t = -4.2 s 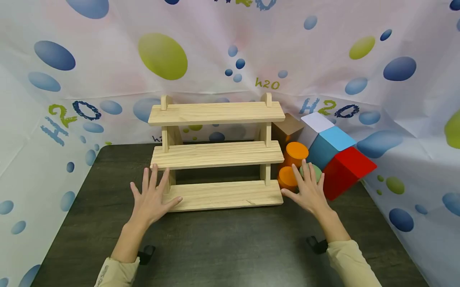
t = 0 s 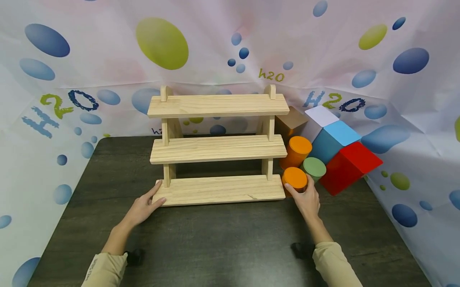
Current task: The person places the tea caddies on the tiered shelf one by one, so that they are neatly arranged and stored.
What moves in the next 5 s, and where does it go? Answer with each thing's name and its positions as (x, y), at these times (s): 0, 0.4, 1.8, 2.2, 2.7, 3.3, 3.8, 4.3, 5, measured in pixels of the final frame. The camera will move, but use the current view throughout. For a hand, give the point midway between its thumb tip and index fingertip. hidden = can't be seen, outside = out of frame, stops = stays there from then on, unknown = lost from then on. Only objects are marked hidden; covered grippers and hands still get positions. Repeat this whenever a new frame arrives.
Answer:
short orange tea caddy: (294, 181) (295, 182) (280, 180) (261, 181) (238, 181) (217, 181) (207, 181) (197, 181) (189, 181)
right hand: (296, 179) (298, 180) (284, 178) (262, 178) (239, 178) (217, 179) (208, 178) (198, 178) (189, 178)

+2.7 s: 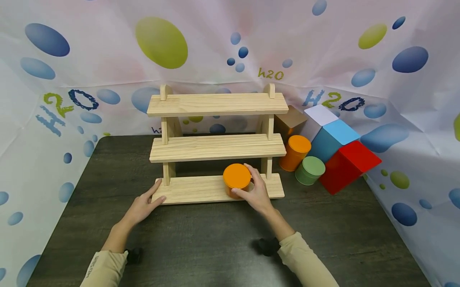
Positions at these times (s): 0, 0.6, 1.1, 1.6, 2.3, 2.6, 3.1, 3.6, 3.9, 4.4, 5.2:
short orange tea caddy: (236, 180) (216, 180) (206, 180) (196, 180) (188, 180) (185, 180) stops
right hand: (238, 177) (217, 177) (207, 177) (197, 176) (188, 177) (186, 177) (183, 177) (182, 176) (185, 178) (193, 177) (197, 180)

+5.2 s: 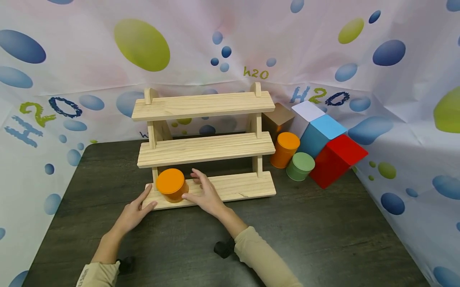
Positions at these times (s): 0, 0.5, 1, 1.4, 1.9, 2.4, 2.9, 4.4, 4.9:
right hand: (187, 182) (224, 175) (261, 167) (291, 164) (306, 166) stops

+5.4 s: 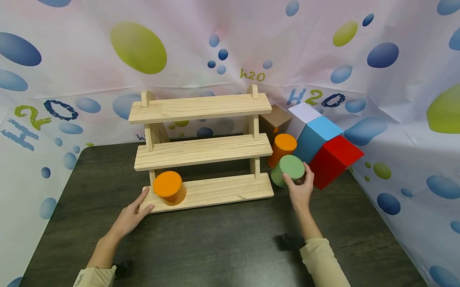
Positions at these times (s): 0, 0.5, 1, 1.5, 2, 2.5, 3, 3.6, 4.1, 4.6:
green tea caddy: (288, 171) (270, 173) (252, 174) (231, 178) (211, 182) (204, 184) (200, 183) stops
right hand: (294, 169) (275, 170) (256, 171) (233, 174) (213, 180) (205, 181) (201, 180) (199, 180) (206, 179) (225, 176)

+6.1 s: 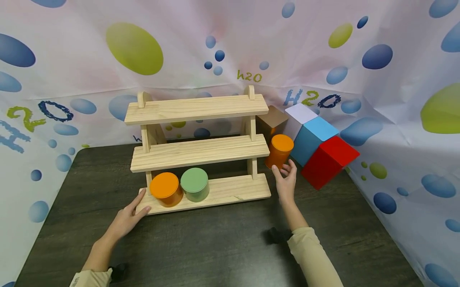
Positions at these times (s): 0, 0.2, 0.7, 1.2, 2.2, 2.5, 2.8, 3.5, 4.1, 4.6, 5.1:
tall orange tea caddy: (280, 151) (280, 151) (279, 151) (279, 151) (279, 157) (280, 157) (282, 161) (290, 163) (279, 164) (256, 167) (239, 171)
right hand: (282, 163) (285, 159) (286, 151) (285, 146) (285, 149) (285, 150) (288, 154) (299, 156) (288, 154) (262, 156) (244, 161)

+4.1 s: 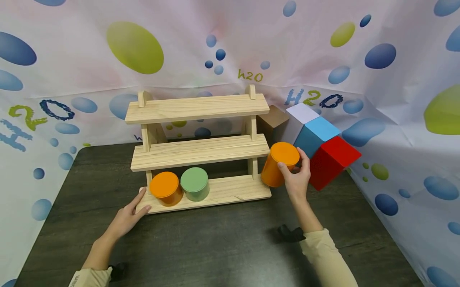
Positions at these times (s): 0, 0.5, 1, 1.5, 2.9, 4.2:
tall orange tea caddy: (280, 164) (257, 167) (239, 171) (229, 174) (224, 176) (224, 177)
right hand: (288, 154) (262, 156) (244, 161) (233, 166) (230, 170) (307, 167)

